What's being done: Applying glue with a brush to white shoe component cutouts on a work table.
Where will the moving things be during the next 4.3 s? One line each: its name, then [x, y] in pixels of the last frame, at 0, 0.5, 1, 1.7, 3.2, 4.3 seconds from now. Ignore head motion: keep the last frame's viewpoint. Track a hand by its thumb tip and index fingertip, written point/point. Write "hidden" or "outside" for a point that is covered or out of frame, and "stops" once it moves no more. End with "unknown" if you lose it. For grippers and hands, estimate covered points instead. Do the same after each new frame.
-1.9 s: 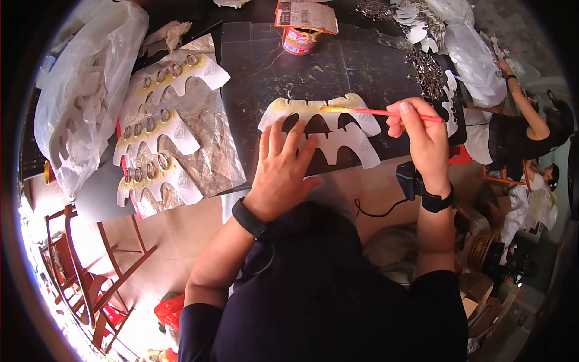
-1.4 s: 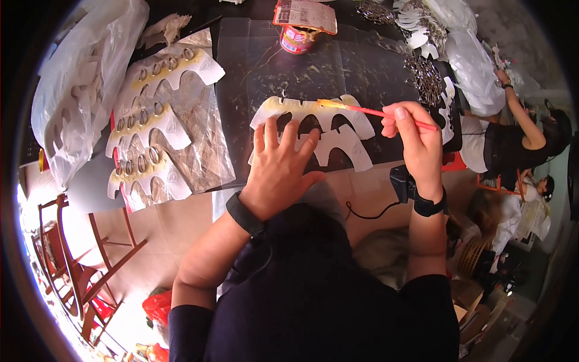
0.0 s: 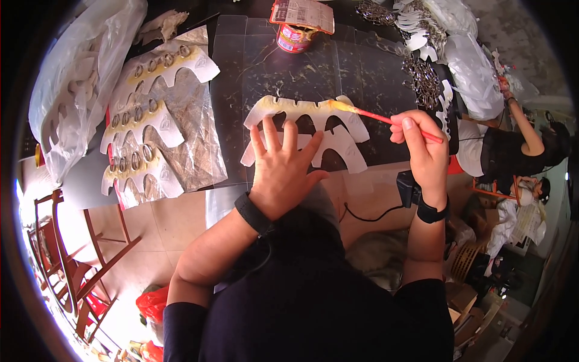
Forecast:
red-handled glue brush: [385, 120] [410, 107] [406, 129] [382, 91] [366, 64] [333, 27]
white scalloped shoe cutout: [306, 108] [306, 108] [306, 108] [301, 103] [359, 95] [359, 95]
white scalloped shoe cutout: [305, 141] [305, 141] [305, 141] [305, 141] [298, 138] [303, 126]
left hand: [321, 172]/[321, 133] [321, 172]/[316, 130] [314, 170]/[304, 133] [251, 119]/[246, 104] [308, 193]/[308, 153] [316, 187]/[315, 150]
right hand: [407, 118]/[397, 119] [449, 130]/[429, 120] [438, 159]/[418, 148] [362, 126]/[366, 118] [407, 75]/[378, 69] [335, 27]/[327, 28]

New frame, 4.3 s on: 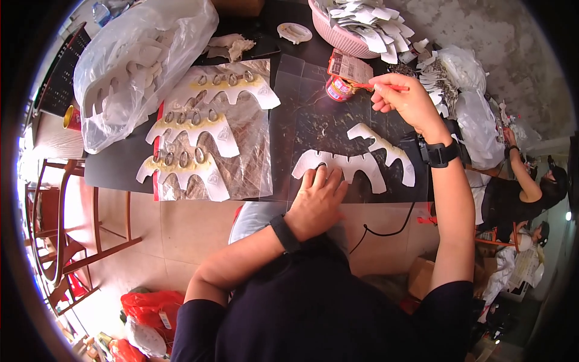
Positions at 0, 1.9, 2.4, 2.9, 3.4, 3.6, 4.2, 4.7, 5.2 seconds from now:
red-handled glue brush: [375, 87] [424, 82] [408, 114] [398, 86] [434, 91] [411, 123] [449, 52] [420, 80] [355, 154]
left hand: [341, 215]/[345, 183] [338, 205]/[341, 169] [333, 204]/[336, 169] [331, 210]/[336, 174] [333, 206]/[335, 170] [331, 206]/[334, 171] [331, 206]/[334, 171] [331, 205]/[334, 168] [328, 212]/[329, 177]
right hand: [377, 87]/[370, 86] [460, 116]/[444, 107] [447, 104]/[428, 111] [427, 107]/[419, 104] [466, 140]/[461, 121] [445, 135]/[430, 130] [465, 96]/[462, 87] [472, 116]/[456, 105] [391, 149]/[376, 152]

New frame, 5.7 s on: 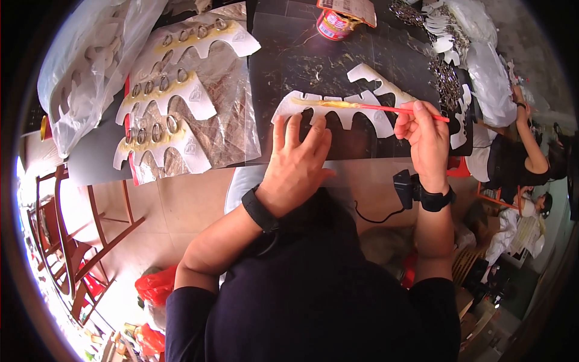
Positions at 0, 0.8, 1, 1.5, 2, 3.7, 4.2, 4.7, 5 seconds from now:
red-handled glue brush: [384, 109] [418, 122] [419, 123] [413, 118] [417, 122] [416, 126] [409, 128] [404, 128] [404, 133]
left hand: [327, 173]/[329, 133] [361, 179]/[368, 139] [369, 175]/[377, 138] [369, 183]/[375, 142] [366, 182]/[370, 142] [363, 183]/[369, 142] stops
right hand: [420, 104]/[404, 106] [441, 127]/[431, 125] [440, 129]/[430, 126] [436, 123]/[425, 120] [440, 127]/[429, 123] [438, 126]/[426, 124] [429, 128]/[419, 126] [425, 136]/[417, 132] [422, 140]/[414, 135]

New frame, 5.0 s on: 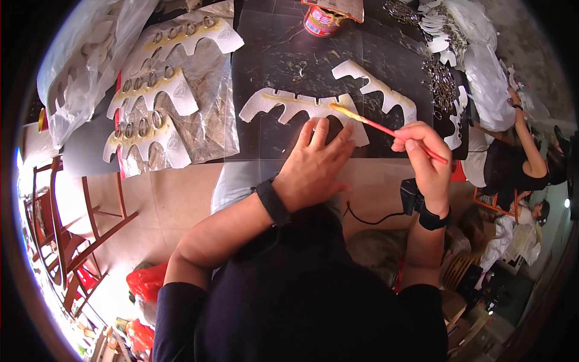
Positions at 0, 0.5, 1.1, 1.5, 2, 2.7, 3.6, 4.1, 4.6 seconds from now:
red-handled glue brush: [389, 131] [381, 129] [391, 131] [373, 119] [374, 124] [368, 122] [364, 124] [367, 125] [370, 131]
left hand: [345, 185]/[352, 143] [344, 185]/[351, 143] [333, 189]/[336, 144] [321, 181]/[320, 136] stops
right hand: [409, 139]/[400, 134] [404, 133]/[395, 129] [411, 135]/[401, 133] [398, 124]/[384, 121] [399, 129]/[387, 126] [391, 133]/[381, 126] [384, 132]/[372, 129] [389, 134]/[379, 131] [393, 137]/[383, 134]

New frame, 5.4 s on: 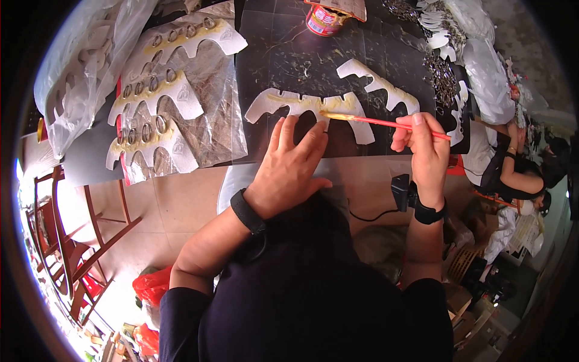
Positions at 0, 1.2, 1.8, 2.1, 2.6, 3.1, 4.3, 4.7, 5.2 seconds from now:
red-handled glue brush: [385, 123] [391, 117] [389, 123] [390, 122] [389, 119] [396, 123] [405, 128] [404, 123] [396, 124]
right hand: [417, 116]/[399, 121] [419, 118]/[404, 118] [411, 122]/[398, 119] [414, 122]/[400, 119] [413, 121]/[400, 119] [424, 122]/[410, 122] [424, 129]/[415, 129] [425, 126]/[415, 125] [417, 124]/[406, 124]

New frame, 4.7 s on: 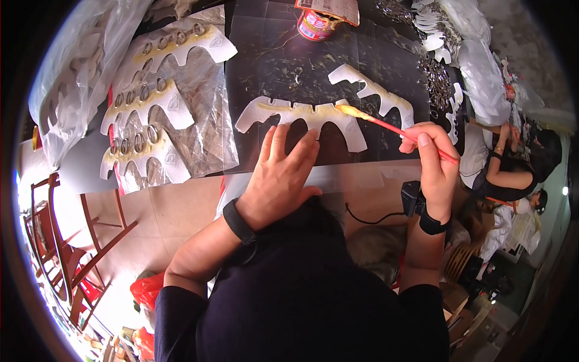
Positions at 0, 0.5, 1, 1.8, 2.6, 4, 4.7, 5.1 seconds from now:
red-handled glue brush: [397, 130] [389, 132] [378, 128] [357, 123] [362, 137] [332, 119] [399, 41] [364, 10]
right hand: [418, 134]/[408, 133] [410, 132]/[399, 132] [404, 129]/[391, 130] [387, 128]/[376, 127] [389, 135]/[379, 135] [357, 128]/[346, 126] [432, 49]/[416, 45] outside/[364, 7]

